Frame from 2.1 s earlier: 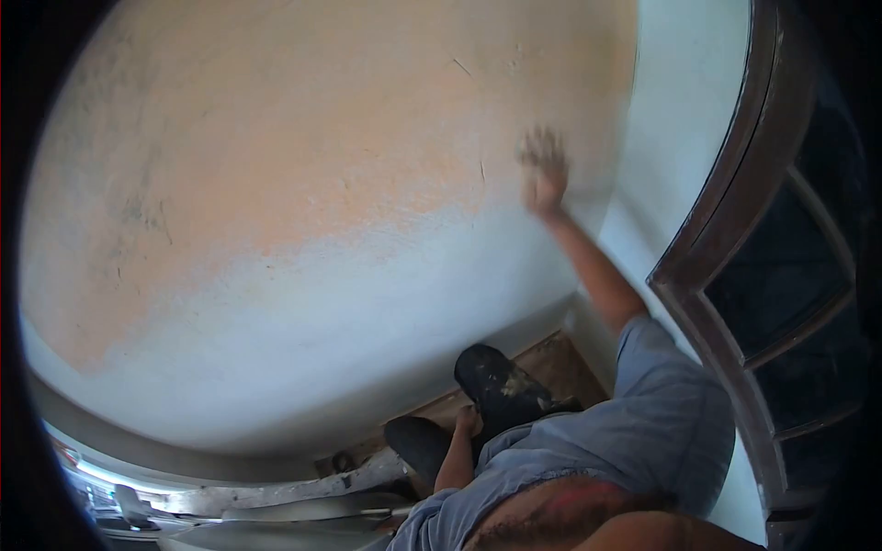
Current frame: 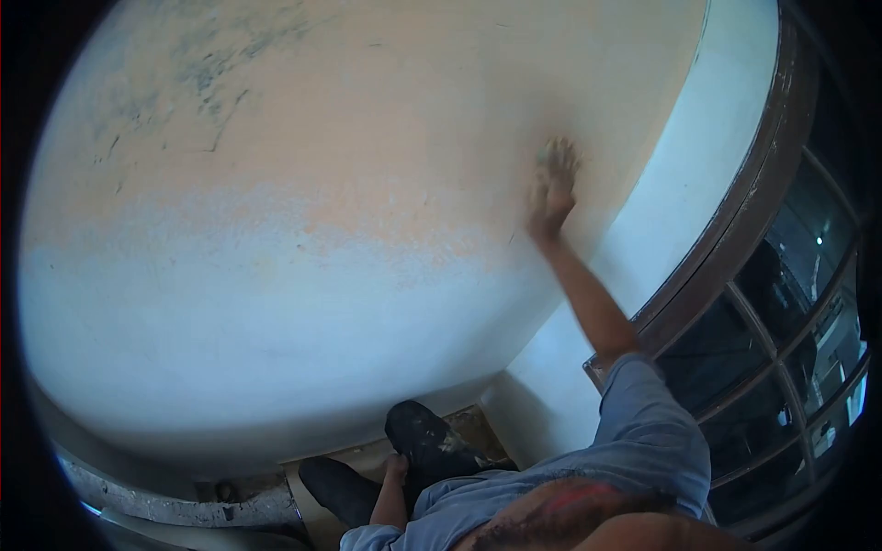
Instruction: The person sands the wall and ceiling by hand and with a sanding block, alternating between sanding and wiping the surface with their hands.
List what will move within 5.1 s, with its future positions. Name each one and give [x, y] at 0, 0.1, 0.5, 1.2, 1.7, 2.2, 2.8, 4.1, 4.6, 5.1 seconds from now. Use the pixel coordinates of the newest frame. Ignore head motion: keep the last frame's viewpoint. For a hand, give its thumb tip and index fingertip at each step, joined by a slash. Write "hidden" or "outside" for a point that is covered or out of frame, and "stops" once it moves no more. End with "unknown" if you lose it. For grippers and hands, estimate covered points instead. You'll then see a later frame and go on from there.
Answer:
folded piece of beige sandpaper: [554, 160] [593, 67] [468, 87] [339, 67] [245, 70] [217, 224] [498, 103] [472, 406] [477, 409] [468, 402]
right hand: [551, 144]/[556, 126] [584, 63]/[587, 54] [468, 74]/[464, 36] outside [237, 99]/[233, 77] [206, 235]/[183, 222] [483, 126]/[472, 90] [478, 405]/[464, 405] [482, 407]/[469, 404] [478, 404]/[474, 407]

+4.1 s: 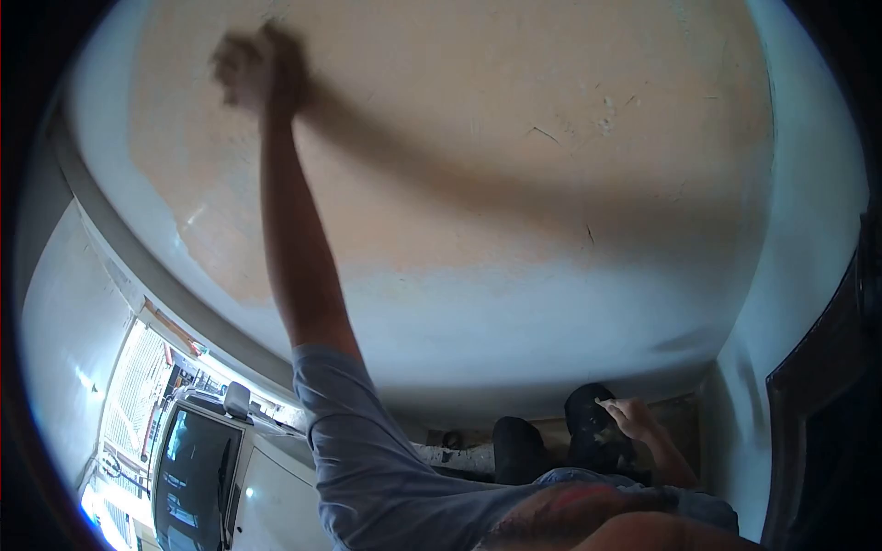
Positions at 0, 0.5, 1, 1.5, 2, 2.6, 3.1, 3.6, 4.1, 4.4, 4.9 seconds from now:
folded piece of beige sandpaper: [608, 405] [599, 410] [591, 401] [619, 380] [650, 379] [659, 401] [670, 397] [676, 408] [627, 389] [701, 274] [615, 229]
left hand: [279, 26]/[224, 38] [323, 231]/[286, 223] [345, 209]/[300, 187] [354, 6]/outside outside unknown
right hand: [611, 406]/[603, 402] [603, 410]/[595, 403] [597, 405]/[599, 407] [624, 383]/[615, 375] [653, 386]/[647, 377] [662, 408]/[656, 399] [672, 404]/[669, 399] [678, 417]/[675, 408] [629, 400]/[623, 387] [698, 289]/[691, 269] [604, 233]/[589, 206]

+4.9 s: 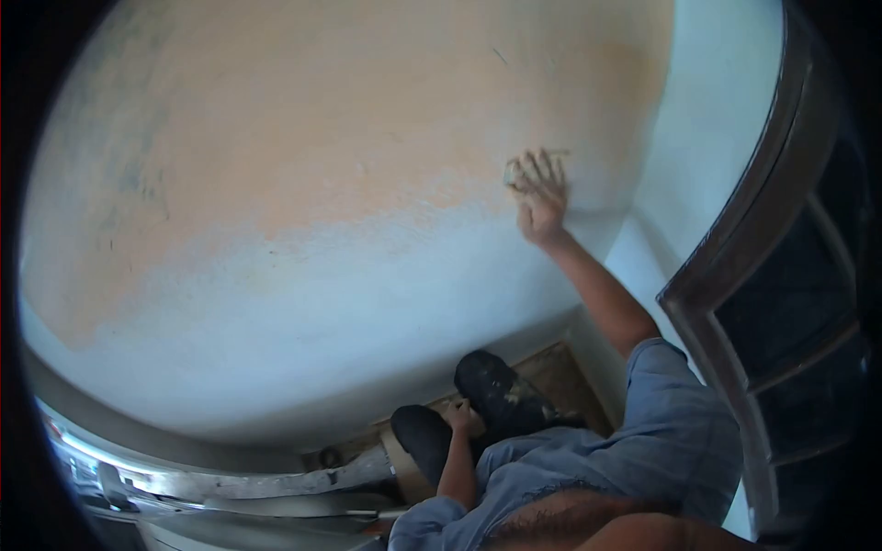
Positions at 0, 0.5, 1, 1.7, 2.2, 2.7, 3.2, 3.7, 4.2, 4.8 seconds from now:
folded piece of beige sandpaper: [535, 172] [493, 164] [331, 114] [149, 15] [94, 75] [70, 124] [50, 204] hidden outside hidden
left hand: [466, 400]/[463, 401] [465, 401]/[463, 402] [393, 487]/[389, 480] [369, 516]/[359, 511] [372, 526]/[361, 519] [371, 527]/[361, 520] [374, 525]/[363, 521] [372, 528]/[359, 523] stops
right hand: [519, 177]/[508, 149] [488, 137]/[480, 100] [317, 104]/[290, 70] [148, 41]/[152, 19] [94, 102]/[103, 77] [77, 148]/[78, 125] [47, 222]/[52, 199] unknown

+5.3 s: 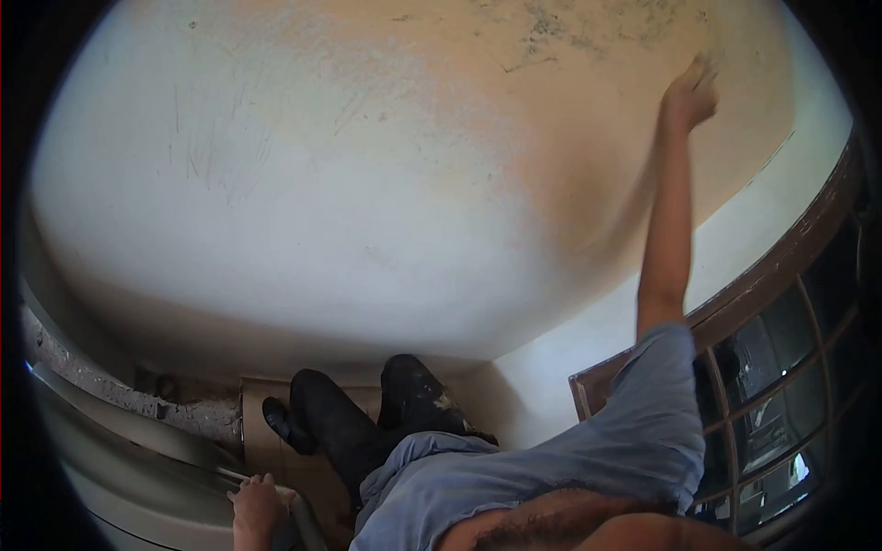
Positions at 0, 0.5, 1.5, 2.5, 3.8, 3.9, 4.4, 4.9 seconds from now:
folded piece of beige sandpaper: [699, 72] [680, 70] [650, 181] [587, 229] [630, 61] [499, 151] [493, 16] outside
right hand: [690, 67]/[686, 70] [670, 71]/[674, 59] [644, 174]/[654, 162] [576, 230]/[585, 211] [594, 73]/[608, 51] [504, 134]/[515, 97] outside outside

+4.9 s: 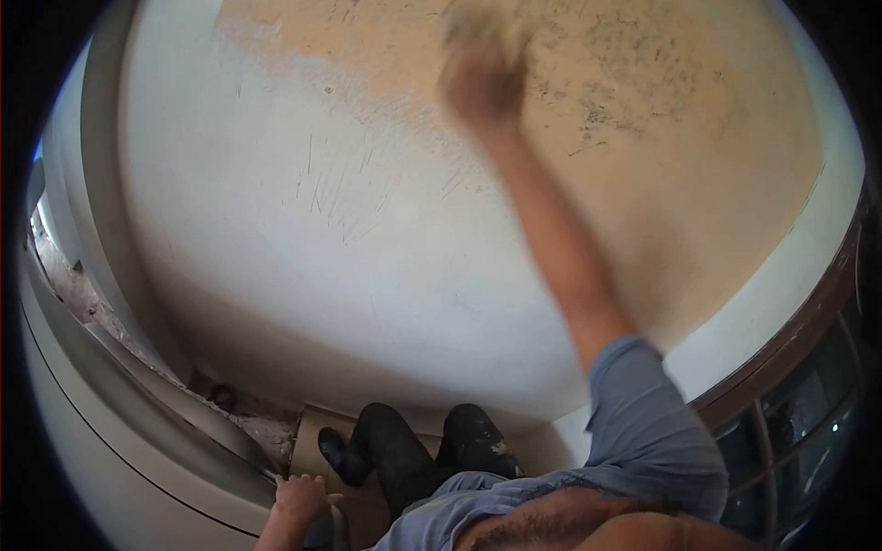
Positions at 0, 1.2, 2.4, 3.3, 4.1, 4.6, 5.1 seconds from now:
folded piece of beige sandpaper: [485, 33] [591, 254] [521, 416] [517, 423] [526, 426] [524, 425] [564, 422]
left hand: [342, 499]/[317, 486] [340, 500]/[318, 481] [630, 286]/[650, 261] [648, 24]/outside [603, 57]/[532, 5] [696, 207]/[719, 192] [762, 222]/[777, 201]
right hand: [466, 29]/[465, 3] [584, 248]/[598, 222] [527, 416]/[517, 413] [523, 422]/[517, 427] [532, 424]/[529, 431] [530, 425]/[525, 425] [570, 421]/[563, 421]

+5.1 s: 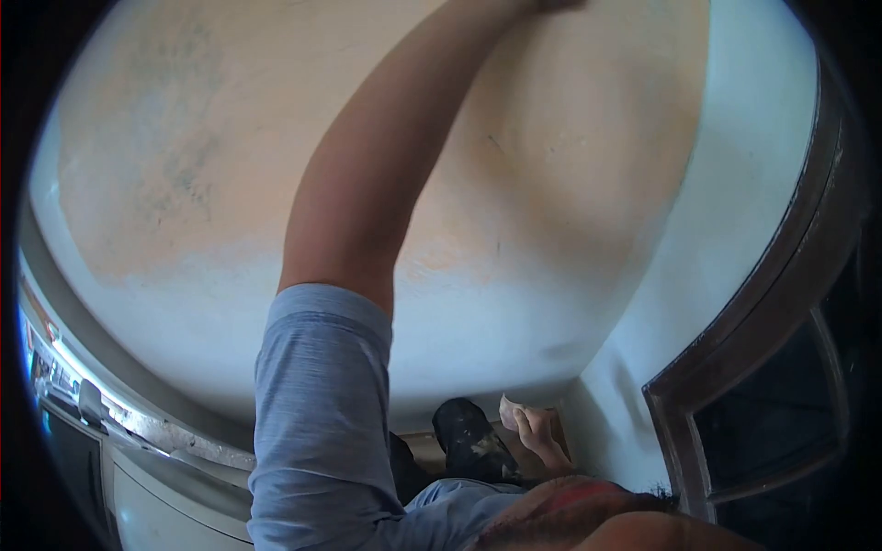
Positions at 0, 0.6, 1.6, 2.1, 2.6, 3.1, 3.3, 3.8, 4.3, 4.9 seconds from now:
folded piece of beige sandpaper: [511, 413] [517, 443] [446, 437] [235, 330] [119, 202] [106, 222] [83, 216] [104, 183] [119, 128] [166, 221]
left hand: outside [613, 290]/[625, 267] [435, 446]/[441, 432] [237, 347]/[229, 327] [127, 205]/[114, 191] [111, 233]/[109, 215] [90, 226]/[86, 209] [112, 189]/[109, 171] [132, 128]/[122, 112] [174, 215]/[169, 201]
right hand: [517, 411]/[514, 411] [522, 442]/[521, 444] [460, 436]/[452, 438] [281, 347]/[275, 326] [262, 39]/outside [251, 36]/outside [252, 36]/outside [256, 35]/outside [267, 28]/outside [282, 24]/[297, 0]

